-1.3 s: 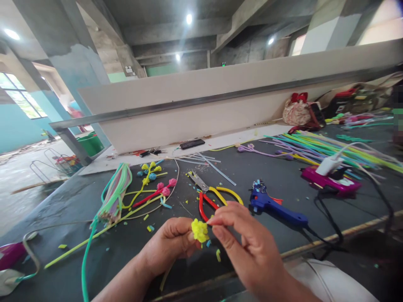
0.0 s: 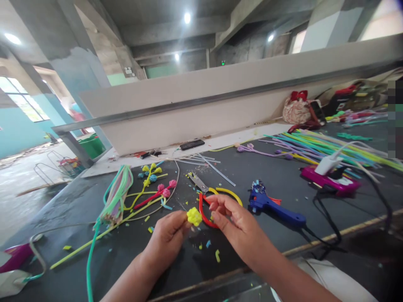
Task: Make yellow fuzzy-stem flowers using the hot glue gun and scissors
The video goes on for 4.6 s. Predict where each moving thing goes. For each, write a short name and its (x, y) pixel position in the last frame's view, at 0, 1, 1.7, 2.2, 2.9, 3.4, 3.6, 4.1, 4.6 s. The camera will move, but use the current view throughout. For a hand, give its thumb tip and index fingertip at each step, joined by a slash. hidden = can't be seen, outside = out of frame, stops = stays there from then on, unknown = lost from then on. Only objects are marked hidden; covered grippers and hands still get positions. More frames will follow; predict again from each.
yellow fuzzy-stem flower: (194, 217) (208, 209) (209, 210) (209, 215) (198, 215) (208, 214) (206, 214) (208, 214) (202, 206)
left hand: (190, 222)/(184, 238) (202, 213)/(203, 216) (207, 214)/(206, 233) (207, 217)/(213, 234) (197, 221)/(199, 231) (203, 218)/(207, 231) (203, 218)/(208, 233) (205, 217)/(209, 229) (200, 210)/(196, 230)
right hand: (213, 212)/(206, 203) (204, 215)/(204, 204) (206, 208)/(206, 209) (207, 215)/(205, 214) (215, 216)/(208, 203) (209, 223)/(202, 207) (207, 220)/(199, 206) (207, 222)/(201, 208) (212, 216)/(208, 216)

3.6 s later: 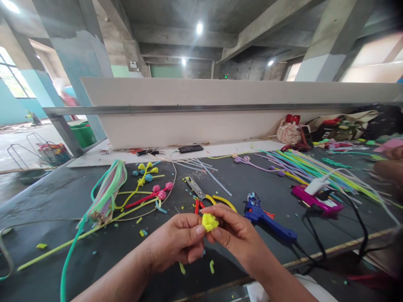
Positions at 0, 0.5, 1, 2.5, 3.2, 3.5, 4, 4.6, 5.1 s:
yellow fuzzy-stem flower: (209, 222) (210, 222) (204, 213) (206, 235) (204, 220) stops
left hand: (206, 227)/(208, 242) (207, 226)/(209, 238) (201, 218)/(195, 238) (198, 239)/(192, 254) (203, 222)/(198, 239) (207, 221)/(198, 237) (208, 223)/(203, 238) (206, 222)/(204, 237) (207, 225)/(205, 240)
right hand: (210, 229)/(203, 213) (210, 231)/(203, 215) (213, 225)/(209, 225) (220, 236)/(212, 229) (219, 220)/(217, 220) (211, 224)/(212, 228) (216, 222)/(214, 227) (214, 222)/(213, 228) (217, 219)/(215, 227)

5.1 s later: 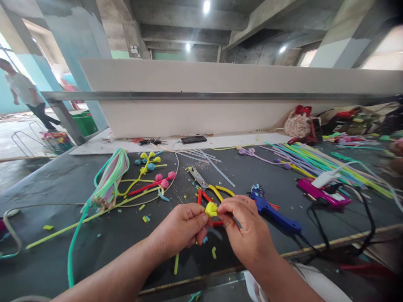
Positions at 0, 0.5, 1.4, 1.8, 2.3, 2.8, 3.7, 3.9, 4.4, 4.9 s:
yellow fuzzy-stem flower: (211, 210) (213, 211) (215, 216) (217, 233) (224, 262) (225, 283) (219, 267) (216, 256) (212, 232) (214, 233)
left hand: (211, 214)/(209, 228) (206, 219)/(206, 228) (216, 220)/(213, 234) (220, 237)/(205, 253) (225, 258)/(211, 277) (219, 271)/(208, 294) (216, 265)/(205, 286) (215, 251)/(200, 269) (201, 229)/(205, 241) (201, 227)/(208, 241)
right hand: (222, 208)/(220, 216) (215, 218)/(212, 202) (216, 232)/(214, 205) (233, 246)/(220, 205) (231, 257)/(223, 253) (227, 273)/(230, 279) (228, 254)/(226, 267) (229, 231)/(225, 240) (222, 231)/(227, 241) (228, 231)/(232, 242)

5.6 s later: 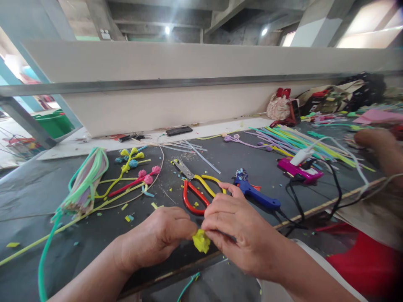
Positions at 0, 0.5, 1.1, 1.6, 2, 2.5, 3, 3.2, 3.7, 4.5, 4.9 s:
yellow fuzzy-stem flower: (201, 241) (197, 234) (195, 210) (177, 205) (186, 217) (187, 216) (190, 213) (173, 189) (158, 174) (159, 182) (160, 183)
red and yellow handled scissors: (197, 184) (197, 184) (197, 184) (197, 184) (197, 184) (197, 184) (197, 184) (197, 184) (197, 184) (211, 182) (210, 198)
left hand: (182, 234)/(190, 247) (190, 235)/(187, 249) (195, 220)/(195, 215) (174, 210)/(185, 225) (184, 224)/(184, 212) (182, 213)/(182, 218) (187, 211)/(187, 219) (171, 195)/(172, 206) (158, 178)/(159, 188) (154, 187)/(159, 197) (154, 190)/(160, 196)
right hand: (208, 227)/(206, 237) (209, 218)/(201, 222) (198, 215)/(195, 204) (205, 211)/(198, 191) (198, 220)/(190, 209) (201, 215)/(198, 217) (198, 213)/(197, 222) (216, 188)/(211, 194) (246, 184)/(242, 176) (207, 181)/(205, 172) (201, 206)/(196, 186)

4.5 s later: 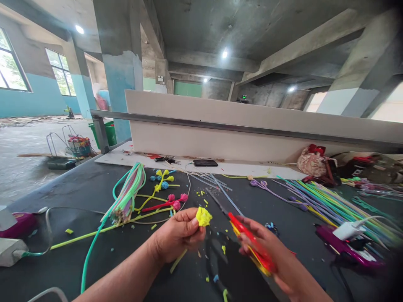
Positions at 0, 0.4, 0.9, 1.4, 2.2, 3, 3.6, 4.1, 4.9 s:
yellow fuzzy-stem flower: (203, 217) (204, 218) (206, 226) (209, 230) (209, 239) (202, 231) (218, 237) (207, 213) (230, 222)
red and yellow handled scissors: (242, 231) (246, 250) (238, 248) (242, 252) (245, 256) (234, 233) (233, 229) stops
left hand: (201, 222)/(199, 231) (201, 224)/(201, 231) (204, 232)/(205, 237) (205, 236)/(205, 242) (205, 247)/(202, 248) (195, 238)/(197, 240) (214, 239)/(206, 248) (206, 218)/(200, 222) (209, 223)/(210, 226)
right hand: (239, 228)/(234, 217) (234, 255)/(229, 231) (247, 269)/(231, 235) (250, 268)/(233, 240) (254, 273)/(233, 246) (229, 241)/(230, 220) (233, 239)/(228, 232) (231, 222)/(231, 236) (229, 228)/(223, 230)

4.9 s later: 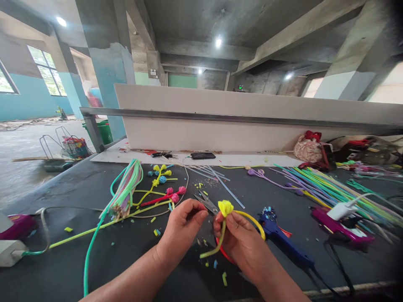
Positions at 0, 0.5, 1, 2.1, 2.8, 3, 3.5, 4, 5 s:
yellow fuzzy-stem flower: (225, 209) (212, 217) (212, 215) (219, 212) (216, 208) (217, 209) (212, 204) (220, 209) (219, 216)
left hand: (205, 212)/(206, 215) (219, 230)/(217, 223) (213, 224)/(217, 219) (220, 223)/(221, 214) (216, 212)/(215, 208) (219, 216)/(219, 212) (214, 210)/(215, 213) (216, 211)/(221, 220) (223, 219)/(210, 220)
right hand: (224, 214)/(218, 217) (213, 225)/(214, 238) (216, 219)/(209, 226) (222, 217)/(218, 218) (217, 217)/(218, 218) (216, 217)/(219, 224) (219, 214)/(218, 210) (218, 215)/(214, 208) (220, 221)/(217, 212)

